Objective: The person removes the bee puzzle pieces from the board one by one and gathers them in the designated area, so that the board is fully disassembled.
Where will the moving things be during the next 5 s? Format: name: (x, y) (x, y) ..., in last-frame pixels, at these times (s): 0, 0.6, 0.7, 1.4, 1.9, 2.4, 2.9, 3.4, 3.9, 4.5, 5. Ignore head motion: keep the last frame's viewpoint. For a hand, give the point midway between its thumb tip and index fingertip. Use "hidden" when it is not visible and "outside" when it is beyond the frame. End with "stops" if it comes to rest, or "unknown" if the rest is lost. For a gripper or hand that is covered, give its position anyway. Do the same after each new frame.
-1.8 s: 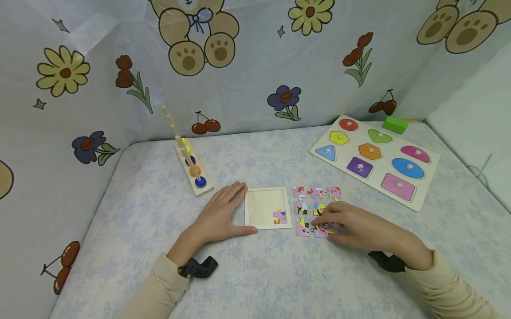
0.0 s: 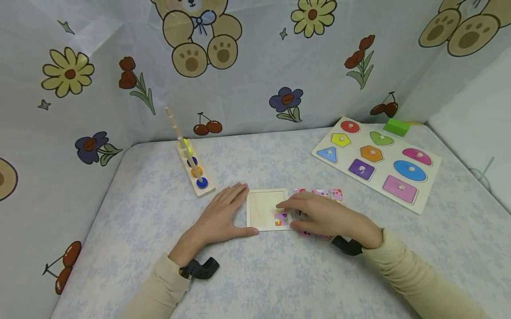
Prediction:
pink corner jigsaw piece with orange and purple marks: (281, 219) (280, 219) (280, 219) (280, 219) (280, 219) (281, 218) (281, 219) (285, 217) (300, 219) (324, 220) hidden
right hand: (288, 218) (284, 222) (283, 222) (283, 219) (281, 219) (279, 220) (282, 223) (286, 221) (300, 223) (327, 226) unknown

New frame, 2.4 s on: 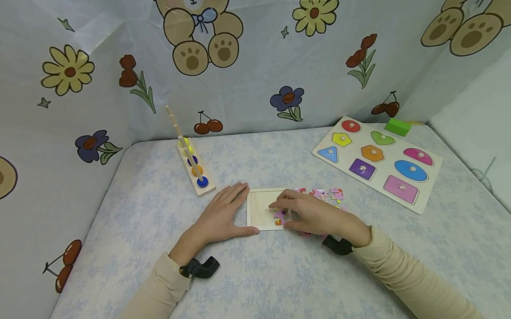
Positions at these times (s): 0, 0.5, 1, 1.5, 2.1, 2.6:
pink corner jigsaw piece with orange and purple marks: (281, 218) (281, 218) (285, 217) (300, 218) (325, 219) hidden
right hand: (280, 219) (282, 222) (286, 220) (301, 223) (328, 226) unknown

